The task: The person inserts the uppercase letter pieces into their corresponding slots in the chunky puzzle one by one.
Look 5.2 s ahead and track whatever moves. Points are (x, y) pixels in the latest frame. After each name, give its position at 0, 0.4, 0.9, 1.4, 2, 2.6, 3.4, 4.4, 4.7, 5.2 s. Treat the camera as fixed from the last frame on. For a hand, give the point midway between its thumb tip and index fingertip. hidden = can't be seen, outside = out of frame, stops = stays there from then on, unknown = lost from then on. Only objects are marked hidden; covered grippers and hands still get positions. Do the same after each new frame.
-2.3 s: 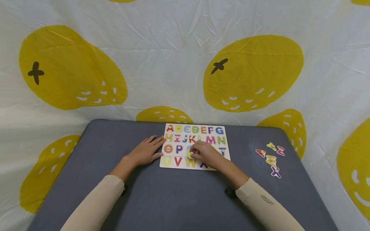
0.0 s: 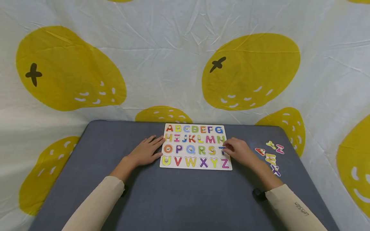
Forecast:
red letter V piece: (260, 151) (260, 151) (259, 151) (254, 148) (224, 148) (193, 153) (177, 160) stops
right hand: (227, 150) (251, 147) (263, 151) (260, 149) (229, 149) (195, 154) (179, 160) (227, 150) (249, 148) (272, 154)

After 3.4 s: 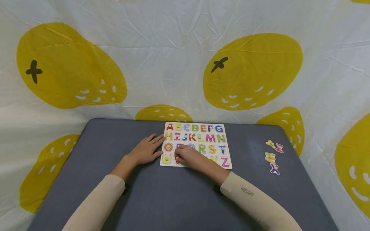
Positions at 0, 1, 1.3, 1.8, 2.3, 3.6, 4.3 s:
yellow-orange letter W piece: (270, 157) (270, 157) (270, 157) (270, 158) (270, 157) (210, 150) (190, 159)
right hand: (179, 159) (227, 149) (249, 147) (272, 153) (273, 158) (213, 153) (193, 161)

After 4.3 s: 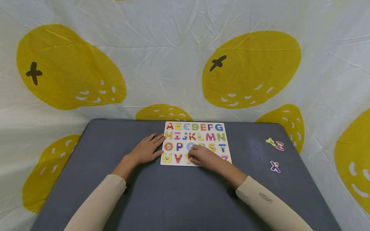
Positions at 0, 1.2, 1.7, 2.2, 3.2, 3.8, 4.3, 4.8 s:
purple letter X piece: (275, 167) (275, 167) (275, 167) (276, 166) (252, 160) (223, 158) (205, 159) (204, 159)
right hand: (193, 160) (233, 153) (267, 160) (279, 167) (256, 161) (226, 158) (209, 160) (206, 160)

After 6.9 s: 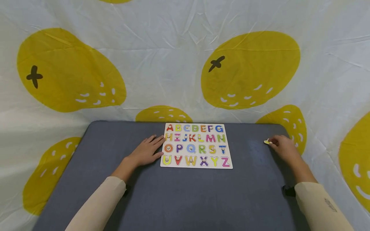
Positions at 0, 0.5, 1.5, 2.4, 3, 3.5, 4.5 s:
yellow-green letter Y piece: (268, 142) (250, 145) (215, 160) stops
pink letter Z piece: (281, 147) (281, 147) (281, 147) (281, 147) (280, 147) (280, 146) (260, 147)
right hand: (274, 143) (256, 147) (219, 161) (238, 155) (272, 145) (283, 147) (264, 148)

